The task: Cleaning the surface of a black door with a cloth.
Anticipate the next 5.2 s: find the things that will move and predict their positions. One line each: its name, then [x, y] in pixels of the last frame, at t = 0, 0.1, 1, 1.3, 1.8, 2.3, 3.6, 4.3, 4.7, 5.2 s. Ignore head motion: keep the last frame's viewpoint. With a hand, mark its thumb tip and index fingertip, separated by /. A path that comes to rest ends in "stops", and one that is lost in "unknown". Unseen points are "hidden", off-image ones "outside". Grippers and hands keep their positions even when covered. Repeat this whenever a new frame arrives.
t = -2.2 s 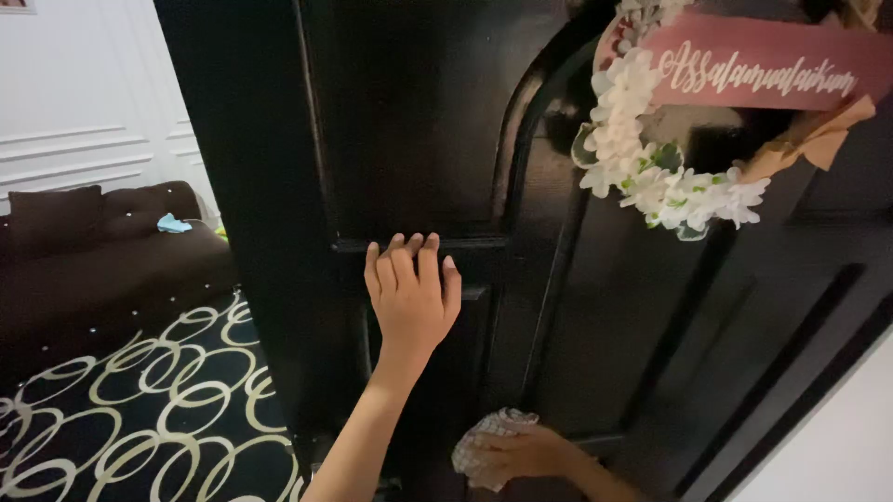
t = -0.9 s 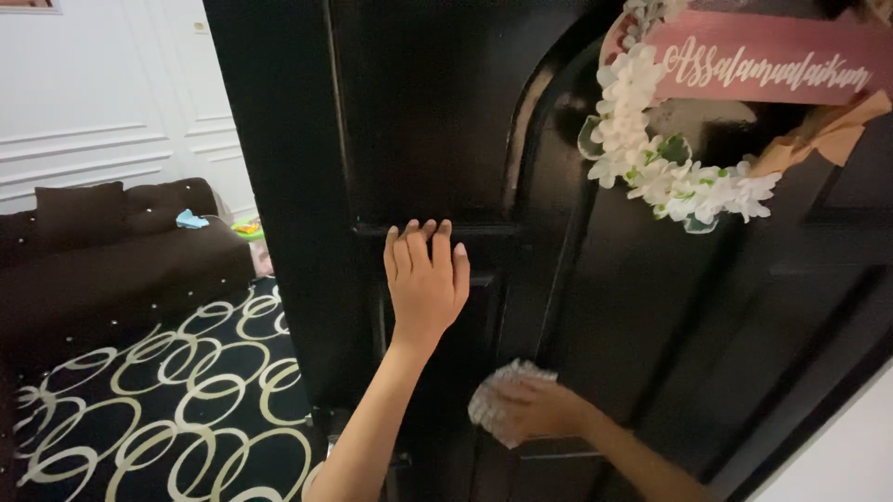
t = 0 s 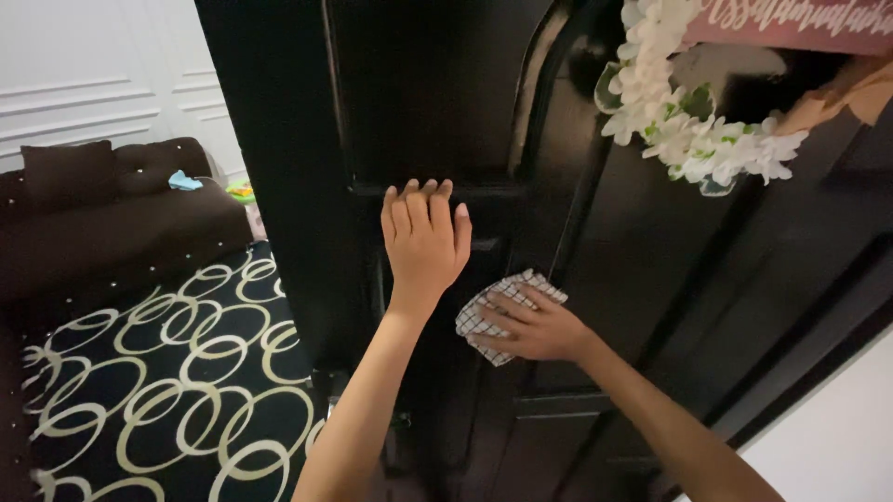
white checkered cloth: [508, 317] [508, 312] [520, 292] [538, 239] [509, 331] [540, 183] [563, 207] [679, 225] [683, 219] [559, 265]
left hand: [458, 202]/[442, 183] [458, 201]/[442, 185] [459, 201]/[447, 186] [458, 195]/[446, 181] [456, 197]/[446, 184] [449, 204]/[441, 187] [451, 206]/[433, 182] [444, 196]/[424, 180] [444, 196]/[425, 180] [452, 203]/[435, 186]
right hand: [496, 341]/[469, 334] [497, 342]/[470, 332] [516, 320]/[487, 313] [506, 270]/[494, 241] [510, 350]/[482, 349] [499, 204]/[501, 167] [530, 235]/[516, 204] [645, 250]/[635, 224] [639, 248]/[638, 213] [528, 296]/[515, 276]

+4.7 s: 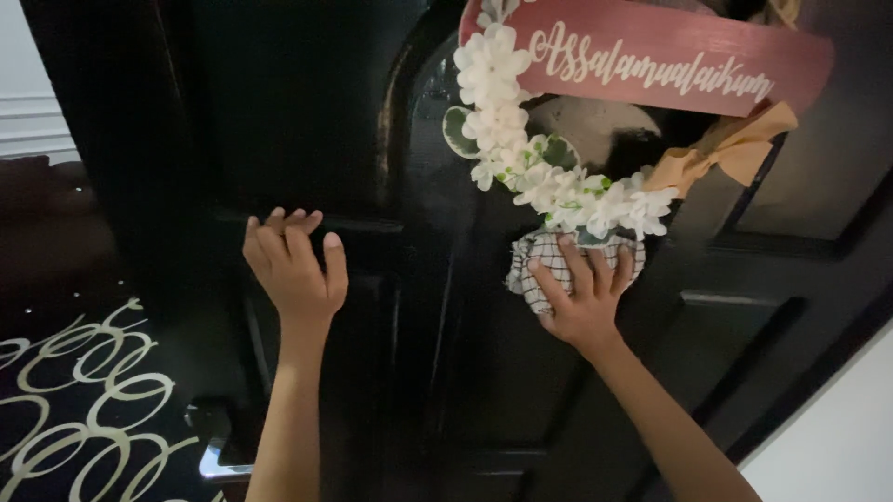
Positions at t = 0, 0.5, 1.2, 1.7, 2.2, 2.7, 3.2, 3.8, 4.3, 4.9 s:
white checkered cloth: [573, 269] [447, 310] [396, 199] [388, 262] [412, 242] [413, 259] [517, 295] [541, 369] [669, 289] [604, 279]
left hand: [329, 234]/[313, 217] [335, 241]/[322, 224] [311, 267]/[314, 226] [289, 255]/[286, 218] [291, 257]/[287, 221] [288, 252]/[277, 217] [294, 245]/[276, 213] [289, 236]/[275, 206] [285, 224]/[260, 199] [286, 224]/[277, 208]
right hand: [533, 296]/[532, 261] [416, 340]/[400, 319] [346, 224]/[345, 180] [363, 284]/[346, 253] [399, 277]/[363, 268] [388, 287]/[377, 253] [509, 315]/[478, 314] [534, 385]/[510, 381] [654, 315]/[626, 303] [569, 265]/[630, 270]

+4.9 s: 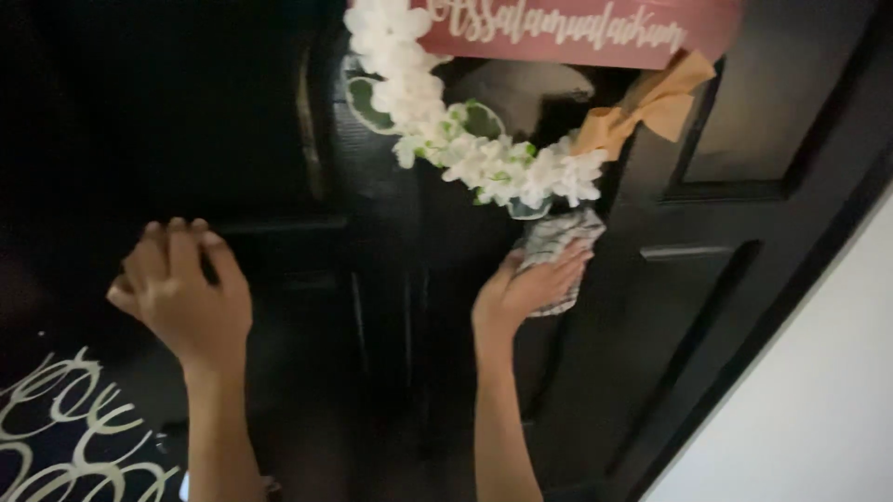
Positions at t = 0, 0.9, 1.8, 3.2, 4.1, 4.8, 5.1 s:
white checkered cloth: [557, 259] [290, 270] [453, 268] [403, 267] [153, 331] [375, 277] [328, 221]
left hand: [203, 253]/[190, 236] [177, 263]/[173, 245] [376, 277]/[309, 247] [276, 300]/[241, 243] [147, 357]/[130, 317] [409, 315]/[395, 266] [372, 253]/[370, 211]
right hand: [521, 250]/[581, 246] [270, 305]/[247, 256] [420, 296]/[424, 255] [363, 287]/[392, 244] [207, 362]/[168, 357] [469, 277]/[459, 235] [474, 271]/[482, 226]

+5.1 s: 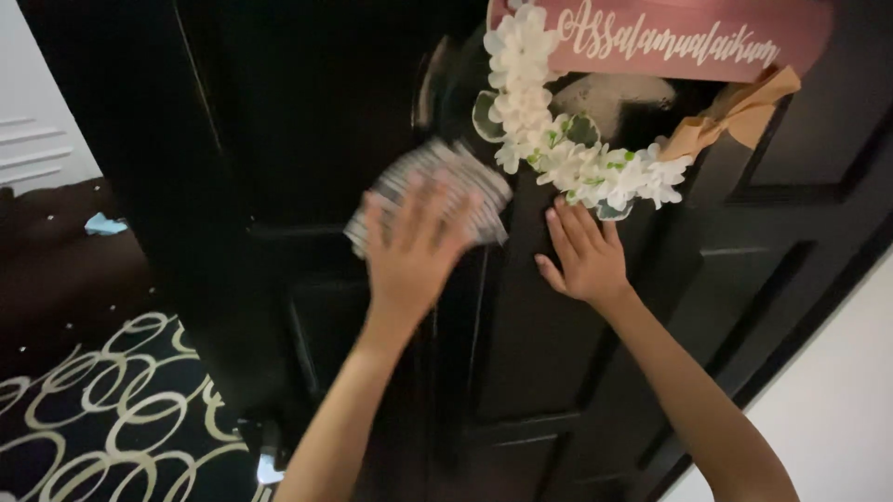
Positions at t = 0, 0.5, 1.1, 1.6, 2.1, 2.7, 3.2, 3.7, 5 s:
white checkered cloth: [430, 201] [328, 61] [379, 251] [299, 233] [369, 287] [372, 213] [352, 278] [363, 218] [442, 302]
left hand: [463, 231]/[472, 193] [384, 80]/[332, 2] [419, 276]/[412, 236] [339, 269]/[309, 224] [407, 317]/[403, 279] [426, 229]/[388, 186] [393, 292]/[368, 258] [413, 215]/[366, 181] [468, 311]/[473, 289]
right hand: [540, 253]/[552, 211] [537, 247]/[547, 206] [536, 249]/[543, 211] [518, 251]/[535, 217] [514, 251]/[543, 210] [517, 248]/[546, 210] [516, 248]/[545, 209] [512, 251]/[541, 211] [508, 250]/[535, 211]

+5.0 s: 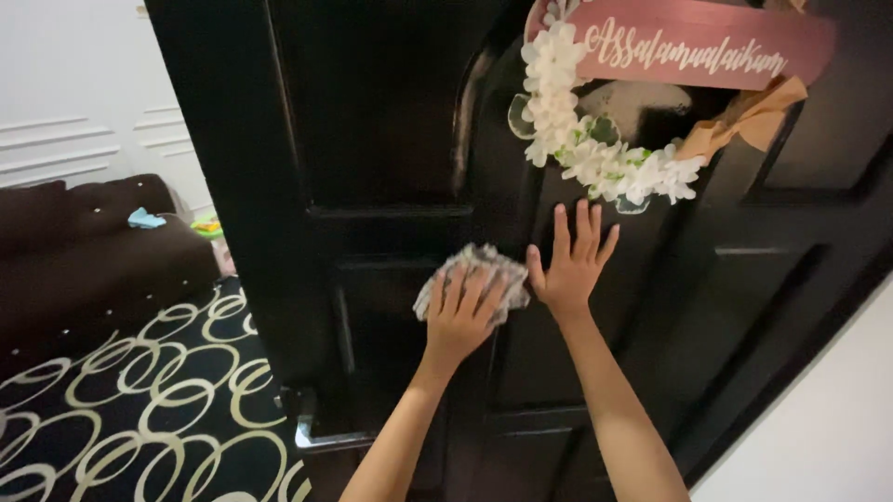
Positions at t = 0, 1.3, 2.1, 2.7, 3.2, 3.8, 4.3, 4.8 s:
white checkered cloth: [472, 287] [411, 307] [475, 262] [395, 214] [429, 272] [416, 223] [343, 265] [468, 250]
left hand: [495, 297]/[502, 276] [443, 313]/[418, 286] [501, 274]/[510, 251] [435, 213]/[404, 182] [464, 278]/[458, 252] [456, 227]/[433, 189] [388, 270]/[365, 238] [503, 274]/[509, 238]

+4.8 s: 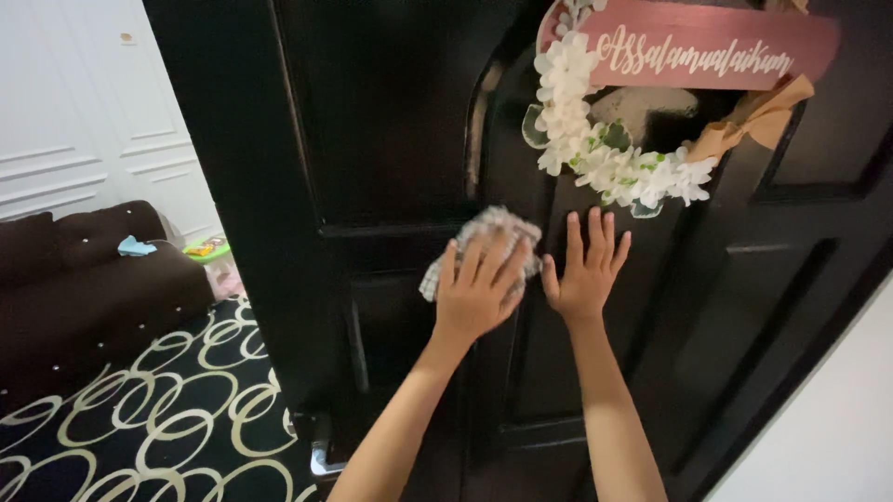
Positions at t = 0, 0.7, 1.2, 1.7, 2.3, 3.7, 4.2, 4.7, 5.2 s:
white checkered cloth: [483, 255] [364, 263] [441, 270] [384, 238] [337, 252] [462, 247] [319, 253] [474, 232] [350, 233]
left hand: [519, 278]/[524, 242] [406, 264]/[377, 230] [485, 296]/[486, 257] [427, 233]/[396, 201] [394, 243]/[357, 218] [496, 271]/[502, 231] [372, 259]/[342, 224] [510, 252]/[513, 209] [391, 233]/[366, 197]

